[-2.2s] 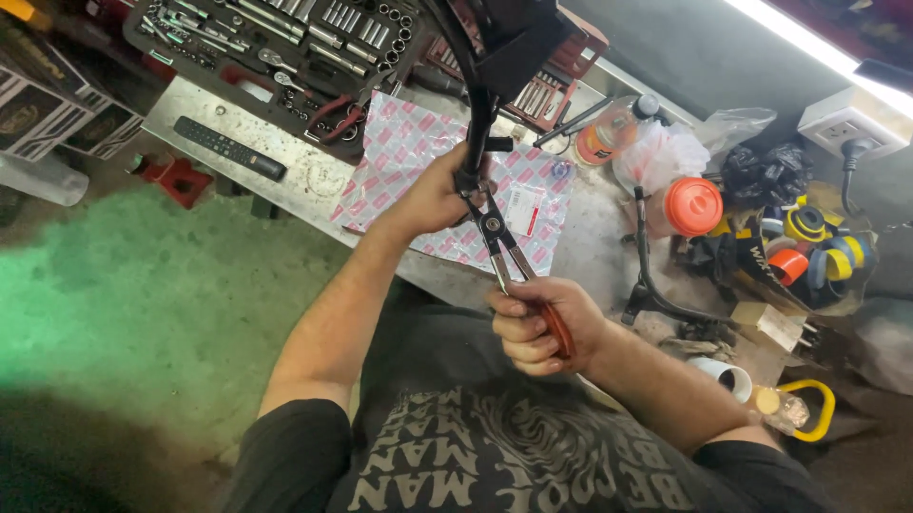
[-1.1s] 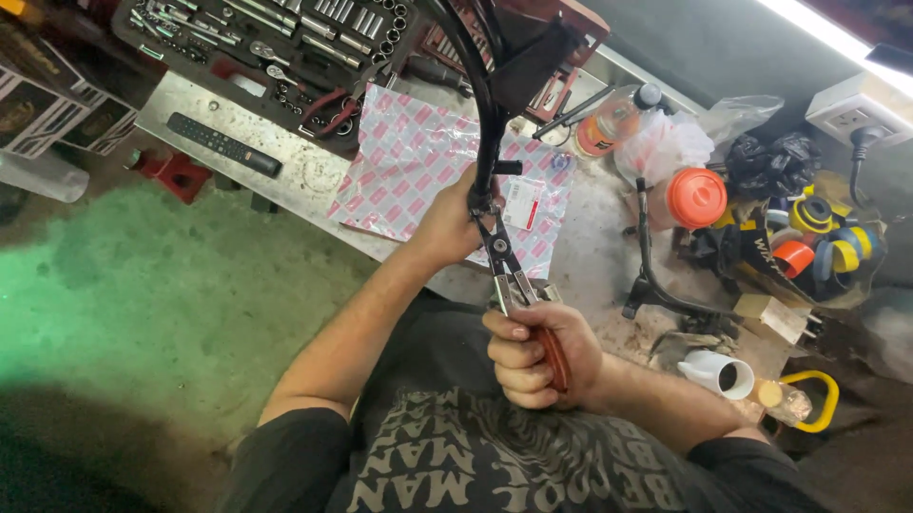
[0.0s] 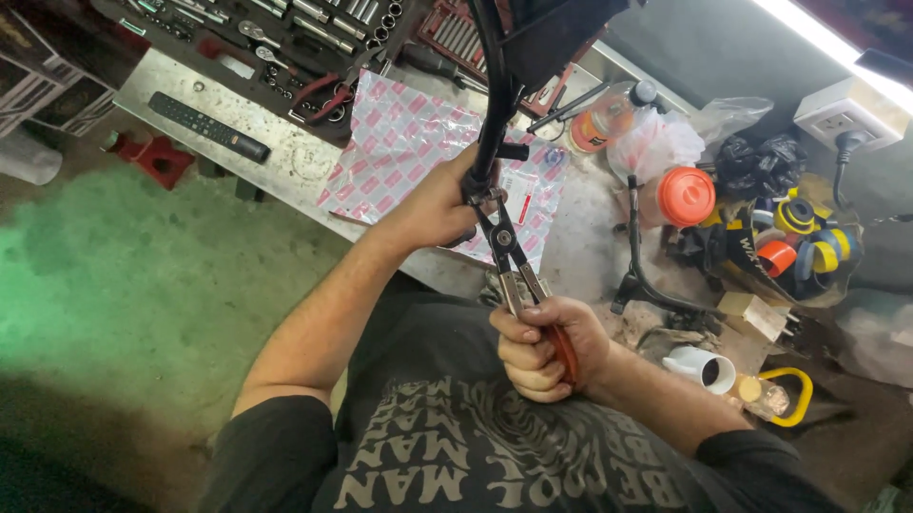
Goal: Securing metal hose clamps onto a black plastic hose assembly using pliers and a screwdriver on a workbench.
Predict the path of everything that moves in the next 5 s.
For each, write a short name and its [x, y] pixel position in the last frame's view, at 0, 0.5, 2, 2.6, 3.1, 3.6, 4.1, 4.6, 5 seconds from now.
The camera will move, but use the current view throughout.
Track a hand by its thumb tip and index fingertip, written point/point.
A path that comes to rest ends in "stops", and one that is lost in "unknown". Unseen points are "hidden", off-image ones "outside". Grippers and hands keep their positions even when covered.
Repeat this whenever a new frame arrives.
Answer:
black hose assembly: [499, 107] [499, 104] [495, 111] [498, 116] [374, 147] [402, 174] [431, 204] [447, 224] [453, 232]
red-handled hose clamp pliers: [516, 276] [515, 275] [506, 281] [523, 262] [517, 256] stops
left hand: [499, 204]/[499, 171] [503, 196]/[501, 170] [506, 207]/[503, 171] [505, 203]/[495, 183] [492, 184]/[466, 147] [499, 188]/[486, 168] [510, 196]/[490, 186] [494, 201]/[479, 192] [447, 241]/[439, 233]
right hand: [534, 308]/[538, 332] [529, 308]/[523, 331] [531, 325]/[475, 278] [517, 279]/[505, 255] [506, 276]/[489, 267] [499, 269]/[486, 255] [498, 279]/[485, 256] stops

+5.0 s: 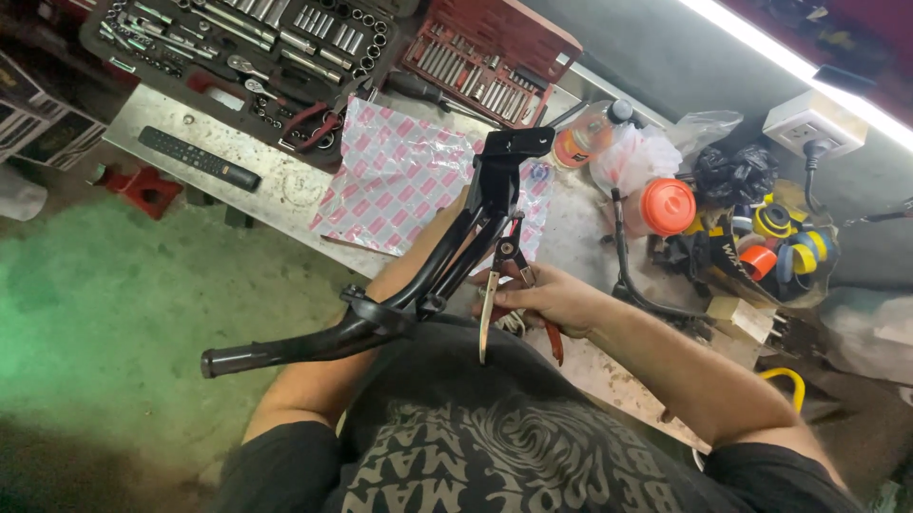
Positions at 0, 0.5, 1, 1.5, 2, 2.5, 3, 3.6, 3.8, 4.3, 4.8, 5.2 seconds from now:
black hose assembly: [448, 256] [440, 272] [433, 276] [425, 271] [378, 238] [372, 132] [469, 165] [502, 172] [511, 177] [521, 179] [517, 184] [517, 194]
red-handled hose clamp pliers: [511, 276] [506, 284] [507, 288] [506, 292] [486, 289] [511, 259] [514, 257] [516, 261] [516, 267] [516, 267] [511, 275] [495, 292]
left hand: [443, 266]/[435, 258] [435, 276]/[430, 269] [437, 283]/[434, 276] [478, 231]/[476, 225] [492, 250]/[471, 218] [433, 201]/[435, 176] [460, 246]/[458, 210] [472, 238]/[471, 209] [477, 243]/[478, 215] [480, 246]/[482, 217] [476, 248]/[478, 237] [472, 261]/[471, 247]
right hand: [491, 301]/[477, 281] [488, 295]/[479, 289] [527, 340]/[470, 312] [514, 344]/[474, 318] [510, 345]/[448, 311] [527, 306]/[478, 261] [530, 288]/[498, 248] [535, 287]/[521, 268] [529, 288]/[511, 261] [527, 293]/[510, 270] [528, 301]/[503, 280] [498, 321]/[486, 290]

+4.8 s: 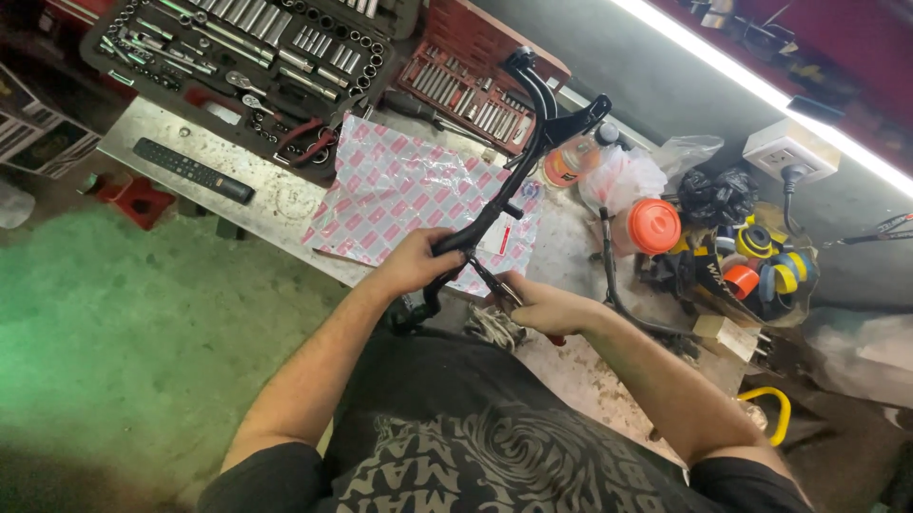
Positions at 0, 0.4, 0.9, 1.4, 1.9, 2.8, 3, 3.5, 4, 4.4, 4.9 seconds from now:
black hose assembly: [505, 197] [504, 207] [503, 230] [507, 219] [503, 217] [494, 198] [494, 202] [501, 202] [496, 189] [494, 192] [500, 218]
red-handled hose clamp pliers: [498, 286] [483, 304] [485, 312] [492, 302] [496, 297] [489, 293] [493, 297] [496, 294] [503, 295] [485, 301] [488, 299]
left hand: [464, 259]/[466, 248] [459, 272]/[459, 258] [460, 281]/[461, 274] [470, 241]/[474, 247] [470, 233]/[470, 234] [464, 245]/[463, 246] [467, 249]/[465, 252] [466, 251]/[464, 253] [466, 243]/[463, 241] [460, 245]/[457, 243] [472, 260]/[467, 259]
right hand: [515, 312]/[490, 291] [485, 333]/[474, 302] [491, 340]/[483, 333] [495, 335]/[481, 317] [498, 334]/[485, 318] [495, 310]/[479, 292] [490, 318]/[481, 295] [494, 320]/[475, 298] [484, 311]/[483, 287] [470, 318]/[471, 305] [479, 314]/[487, 298]

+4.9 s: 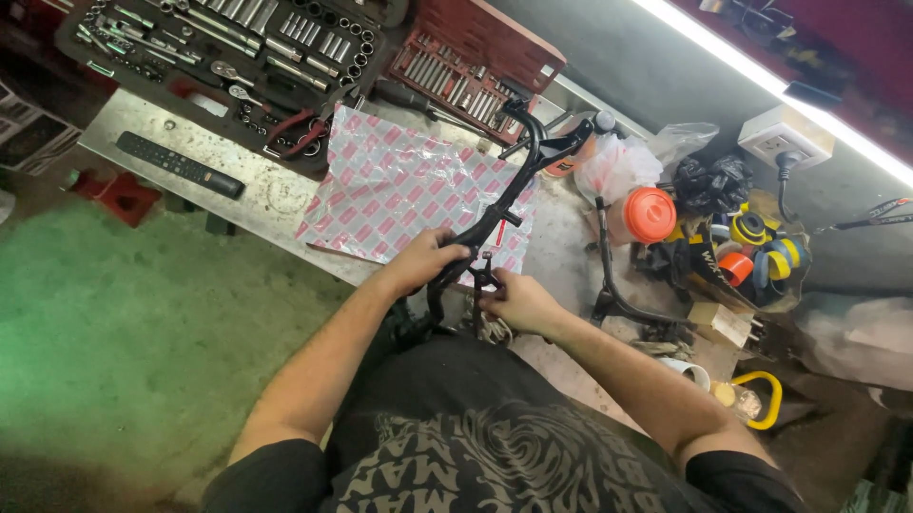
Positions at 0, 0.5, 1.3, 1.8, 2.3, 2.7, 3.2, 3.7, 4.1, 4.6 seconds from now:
black hose assembly: [498, 209] [501, 224] [504, 232] [501, 228] [504, 231] [506, 234] [493, 204] [403, 152] [397, 167] [384, 170]
red-handled hose clamp pliers: [486, 291] [492, 302] [486, 307] [488, 305] [490, 306] [491, 310] [500, 295] [478, 242] [484, 236] [494, 235]
left hand: [470, 252]/[464, 252] [468, 267]/[463, 267] [473, 275]/[467, 280] [471, 276]/[470, 273] [474, 278]/[471, 278] [475, 276]/[475, 276] [462, 251]/[461, 239] [413, 179]/[418, 180] [430, 211]/[417, 197] [422, 227]/[408, 208]
right hand: [478, 306]/[485, 290] [485, 301]/[482, 298] [488, 339]/[479, 335] [493, 334]/[483, 332] [489, 340]/[481, 325] [497, 343]/[481, 333] [522, 324]/[494, 307] [446, 272]/[465, 259] [456, 259]/[469, 244] [464, 251]/[471, 238]

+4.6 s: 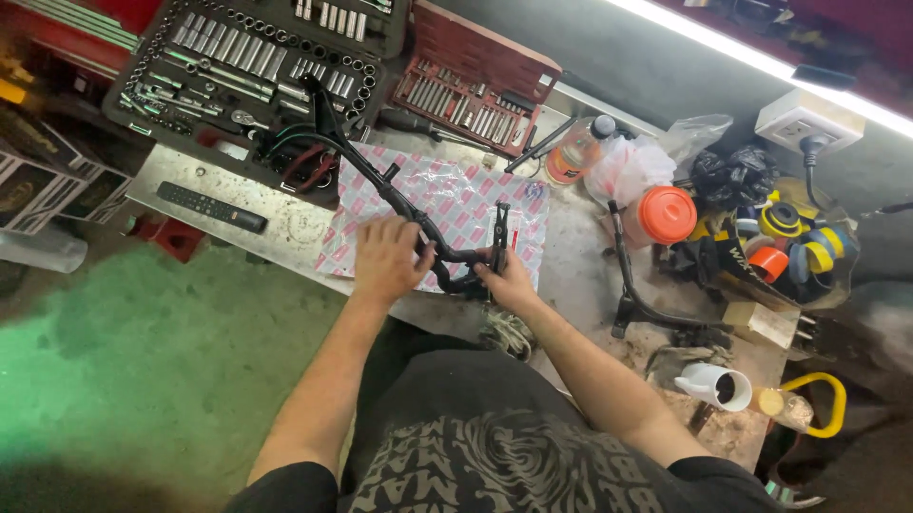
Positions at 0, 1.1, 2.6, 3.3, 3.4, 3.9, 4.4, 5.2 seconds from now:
black hose assembly: [392, 195] [351, 254] [420, 280] [421, 279] [425, 282] [450, 285] [443, 279] [463, 304]
red-handled hose clamp pliers: [499, 251] [519, 268] [518, 250] [495, 268] stops
dirty gray rag: [506, 333] [506, 333] [506, 333] [503, 326] [502, 290] [493, 256] [491, 276] [453, 264]
left hand: [430, 247]/[415, 230] [452, 241]/[424, 241] [439, 279]/[422, 285] [447, 276]/[423, 283] [447, 280]/[422, 282] [468, 297]/[444, 291] [461, 291]/[440, 283] [478, 324]/[454, 309]
right hand: [478, 267]/[484, 253] [490, 270]/[481, 278] [516, 258]/[507, 260] [523, 325]/[523, 313] [526, 294]/[524, 284] [495, 260]/[485, 252] [488, 274]/[477, 251] [462, 273]/[476, 253]

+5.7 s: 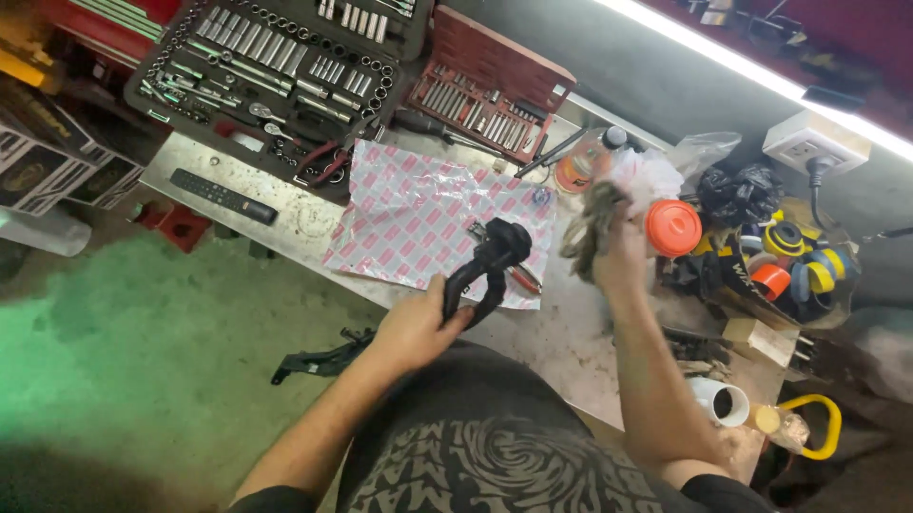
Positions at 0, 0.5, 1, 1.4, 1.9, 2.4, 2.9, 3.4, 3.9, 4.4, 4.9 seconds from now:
black hose assembly: [454, 292] [423, 264] [404, 267] [409, 258] [413, 259] [396, 245] [400, 228] [406, 238] [390, 272] [385, 281] [378, 285]
red-handled hose clamp pliers: [521, 276] [498, 242] [490, 236] [502, 266] [503, 274] [495, 285] [457, 302] [400, 320] [328, 387] [293, 426] [282, 429]
dirty gray rag: [593, 228] [494, 309] stops
left hand: [473, 315]/[445, 297] [453, 288]/[420, 278] [432, 286]/[402, 281] [440, 273]/[406, 271] [445, 275]/[411, 266] [411, 266]/[395, 265] [423, 248]/[404, 249] [422, 270]/[410, 261] [408, 319]/[397, 295] [389, 333]/[385, 305] [389, 332]/[376, 310]
right hand: [607, 232]/[619, 196] [510, 256]/[512, 251] [507, 250]/[505, 248] [497, 273]/[499, 266] [518, 251]/[495, 267] [517, 282]/[485, 302] [475, 303]/[478, 316] [446, 323]/[453, 347] [418, 355]/[414, 384] [410, 368]/[409, 398] [396, 368]/[347, 391]

